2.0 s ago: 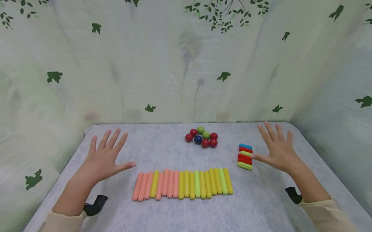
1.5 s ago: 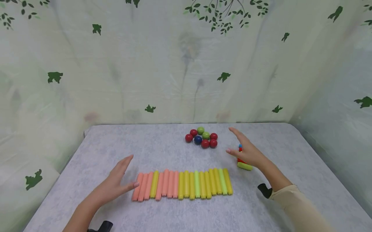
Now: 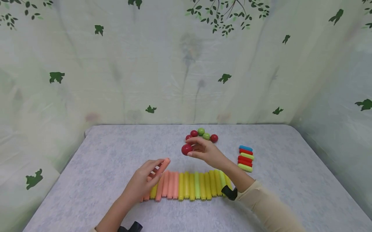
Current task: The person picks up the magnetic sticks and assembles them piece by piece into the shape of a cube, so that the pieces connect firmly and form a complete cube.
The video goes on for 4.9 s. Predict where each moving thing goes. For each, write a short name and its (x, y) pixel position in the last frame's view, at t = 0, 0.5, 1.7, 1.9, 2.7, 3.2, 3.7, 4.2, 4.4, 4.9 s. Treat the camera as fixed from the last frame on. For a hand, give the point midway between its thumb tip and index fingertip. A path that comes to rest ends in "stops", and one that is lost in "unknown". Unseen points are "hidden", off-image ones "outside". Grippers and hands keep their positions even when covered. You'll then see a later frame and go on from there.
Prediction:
long pink magnetic stick: (162, 169) (169, 169) (163, 169) (165, 169) (167, 172) (165, 175) (161, 177) stops
red magnetic ball: (187, 150) (178, 154) (162, 150) (164, 151) (168, 154) (165, 156) (161, 153) (158, 153) stops
long yellow magnetic stick: (228, 182) (228, 182) (226, 169) (213, 160) (188, 152) (185, 154) (182, 151) (179, 151) stops
red magnetic ball: (206, 144) (206, 144) (206, 144) (206, 144) (206, 144) (206, 144) (206, 146) (206, 147) (207, 147) (198, 147)
left hand: (159, 168) (166, 167) (156, 160) (157, 161) (161, 163) (165, 154) (164, 151) (160, 150) stops
right hand: (182, 148) (181, 153) (218, 169) (204, 160) (181, 153) (179, 156) (192, 141) (198, 148) (199, 146) (194, 146)

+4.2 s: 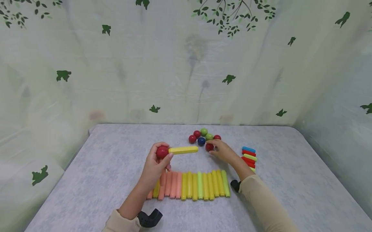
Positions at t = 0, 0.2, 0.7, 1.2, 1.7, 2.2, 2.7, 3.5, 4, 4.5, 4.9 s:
long pink magnetic stick: (163, 175) (163, 175) (163, 176) (163, 175) (162, 174) (162, 174) (164, 172) (176, 159) (182, 162) stops
red magnetic ball: (162, 152) (162, 152) (162, 152) (158, 151) (157, 151) (158, 151) (157, 151) (162, 148) (166, 156) (165, 161) (164, 162)
long yellow magnetic stick: (184, 150) (183, 150) (183, 149) (180, 149) (178, 148) (178, 148) (178, 147) (174, 139) (170, 145) (168, 149) (166, 148)
red magnetic ball: (209, 147) (211, 148) (202, 147) (200, 147) (199, 147) (199, 146) (198, 143) (185, 126) (174, 130) (170, 131) (167, 132)
long light green magnetic stick: (226, 184) (226, 184) (226, 184) (226, 184) (226, 184) (222, 172) (207, 161) (197, 134) (189, 133) (185, 132) (182, 130)
left hand: (165, 150) (165, 149) (165, 149) (162, 148) (160, 148) (160, 147) (161, 147) (163, 147) (165, 157) (171, 131) (169, 131)
right hand: (202, 148) (202, 146) (198, 146) (206, 154) (218, 176) (213, 165) (196, 154) (188, 132) (183, 133) (179, 133) (187, 125)

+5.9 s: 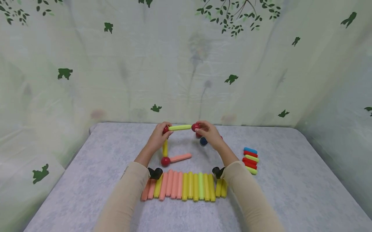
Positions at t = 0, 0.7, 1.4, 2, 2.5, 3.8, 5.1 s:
red magnetic ball: (166, 130) (167, 134) (164, 137) stops
long light green magnetic stick: (180, 128) (180, 132) (179, 136) stops
red magnetic ball: (195, 128) (193, 131) (191, 135) stops
blue magnetic ball: (203, 141) (204, 141) (204, 141) (198, 150) (195, 155) (195, 157) (195, 161)
long yellow magnetic stick: (224, 188) (224, 188) (224, 188) (224, 188) hidden (231, 166) (195, 148)
left hand: (167, 129) (168, 133) (166, 139) (168, 162) (169, 161) (161, 154) (160, 154)
right hand: (190, 126) (196, 141) (197, 140) (192, 148) (191, 150) (222, 158) (189, 138)

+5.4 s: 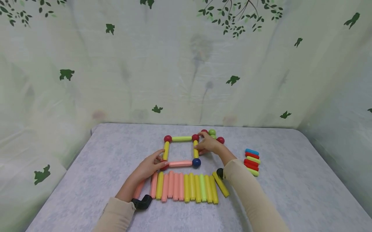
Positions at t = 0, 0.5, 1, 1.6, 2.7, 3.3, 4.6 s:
long light green magnetic stick: (182, 139) (188, 139) (191, 139) stops
long yellow magnetic stick: (196, 150) (202, 151) (204, 154) stops
short light green magnetic stick: (253, 172) (253, 172) (253, 172) (249, 173) (200, 154) stops
long pink magnetic stick: (139, 189) (139, 189) (139, 189) (143, 186) (146, 170) (176, 148) (184, 143)
left hand: (162, 156) (167, 158) (157, 158) (141, 178) (140, 162) (166, 143) (182, 140)
right hand: (190, 141) (197, 142) (219, 147) (240, 174) (193, 150) stops

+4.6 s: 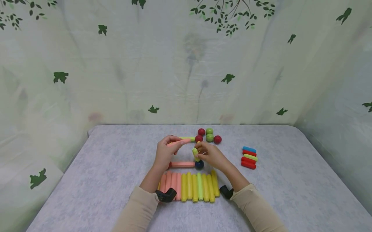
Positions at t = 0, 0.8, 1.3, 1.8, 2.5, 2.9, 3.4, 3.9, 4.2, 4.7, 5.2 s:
long pink magnetic stick: (178, 143) (185, 140) (188, 138) (183, 139) (182, 147) stops
long pink magnetic stick: (149, 184) (149, 184) (149, 184) (149, 184) (149, 184) (149, 184) (149, 184) (149, 184) (149, 184) (143, 194) (156, 156)
left hand: (178, 140) (180, 135) (181, 131) (166, 140) (169, 144) (168, 144) (168, 149) (163, 148) (149, 163) (146, 183) (154, 152)
right hand: (189, 152) (189, 152) (186, 144) (180, 142) (179, 148) (183, 146) (194, 147) (197, 141) (207, 137) (211, 140) (210, 135)

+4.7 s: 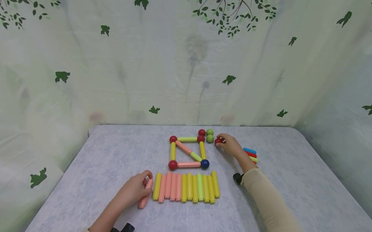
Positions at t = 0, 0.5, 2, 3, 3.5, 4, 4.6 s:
long pink magnetic stick: (145, 193) (159, 155) (171, 156) stops
red magnetic ball: (219, 142) (217, 137) (171, 143) stops
long yellow magnetic stick: (216, 184) (216, 184) (216, 184) (215, 184) (215, 172) (194, 146) (190, 143)
left hand: (147, 183) (155, 153) (166, 146) (167, 143) (166, 143) (167, 143) (169, 143)
right hand: (211, 141) (210, 136) (167, 142) (206, 173) (207, 173) (189, 147) (186, 143)

